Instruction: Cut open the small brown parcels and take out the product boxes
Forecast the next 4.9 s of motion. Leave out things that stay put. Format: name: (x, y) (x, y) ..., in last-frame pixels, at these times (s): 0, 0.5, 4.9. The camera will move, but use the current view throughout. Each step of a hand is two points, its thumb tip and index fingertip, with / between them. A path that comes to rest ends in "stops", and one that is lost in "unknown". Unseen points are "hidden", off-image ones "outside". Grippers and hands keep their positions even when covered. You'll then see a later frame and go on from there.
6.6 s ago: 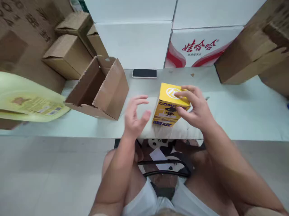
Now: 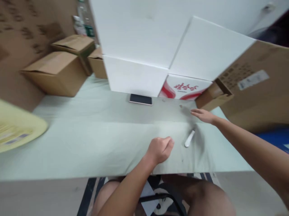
small brown taped parcel: (56, 73) (56, 73) (177, 147)
left hand: (172, 140)/(169, 150) (136, 131)/(140, 139) (176, 148)/(167, 132)
right hand: (190, 112)/(189, 113) (69, 96)/(66, 86) unknown

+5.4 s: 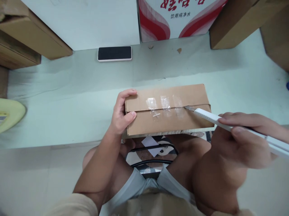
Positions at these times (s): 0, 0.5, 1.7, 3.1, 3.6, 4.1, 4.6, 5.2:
small brown taped parcel: (168, 110) (167, 107) (156, 108) (144, 102) (142, 104) (125, 85) (57, 72) (57, 72)
pink product box: hidden hidden (168, 122) hidden (161, 106) hidden (120, 124) (178, 97)
white utility knife: (237, 129) (196, 100) stops
left hand: (137, 116)/(134, 94) (135, 106)/(121, 91) (145, 113)/(144, 117) unknown

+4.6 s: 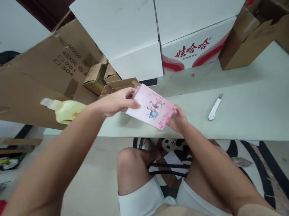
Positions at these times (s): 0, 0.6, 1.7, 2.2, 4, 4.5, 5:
small brown taped parcel: (122, 88) (122, 88) (122, 88) (122, 88) (122, 88) (122, 88) (134, 89)
pink product box: (151, 107) (181, 100) (160, 34) (249, 74) (232, 49) (220, 53) (220, 53)
left hand: (140, 109)/(146, 97) (177, 109)/(170, 94) (152, 48)/(168, 38) (177, 109)/(177, 103) (173, 113)/(175, 105) (177, 114)/(177, 106) (176, 115)/(176, 109)
right hand: (170, 104)/(157, 105) (190, 107)/(190, 95) (168, 57)/(173, 31) (257, 79)/(255, 80) (253, 43)/(244, 50) (147, 79)/(153, 81) (149, 93)/(149, 92)

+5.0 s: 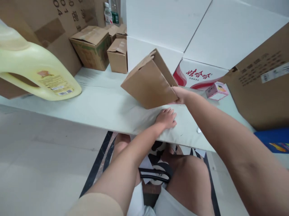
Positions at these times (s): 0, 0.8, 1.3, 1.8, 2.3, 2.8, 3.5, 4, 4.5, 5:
small brown taped parcel: (149, 81) (258, 102) (247, 105) (240, 107) (235, 99) (231, 92) (227, 90) stops
small brown taped parcel: (118, 55) (118, 55) (118, 55) (118, 55) (118, 55) (118, 55) (118, 55) (118, 55) (116, 56) (122, 80)
right hand: (164, 92)/(164, 91) (268, 136)/(277, 129) unknown

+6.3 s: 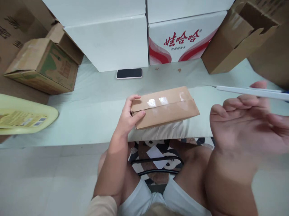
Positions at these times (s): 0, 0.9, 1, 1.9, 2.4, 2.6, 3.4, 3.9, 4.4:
small brown taped parcel: (165, 107) (172, 117) stops
white utility knife: (253, 92) (207, 124) (207, 124) (206, 141) (201, 137) (204, 132) (229, 131) (233, 130) (249, 112)
left hand: (145, 111)/(139, 99) (154, 118)/(150, 109) (154, 118)/(150, 109) (153, 118)/(149, 109) (153, 117)/(148, 109) (153, 117)/(148, 109) (153, 119)/(149, 110) (151, 122)/(146, 106) (145, 114)/(142, 104)
right hand: (264, 103)/(234, 78) (183, 116)/(180, 120) (185, 117)/(181, 121) (185, 137)/(180, 147) (187, 133)/(179, 139) (190, 128)/(182, 135) (218, 129)/(220, 143) (210, 128)/(209, 137) (238, 105)/(233, 106)

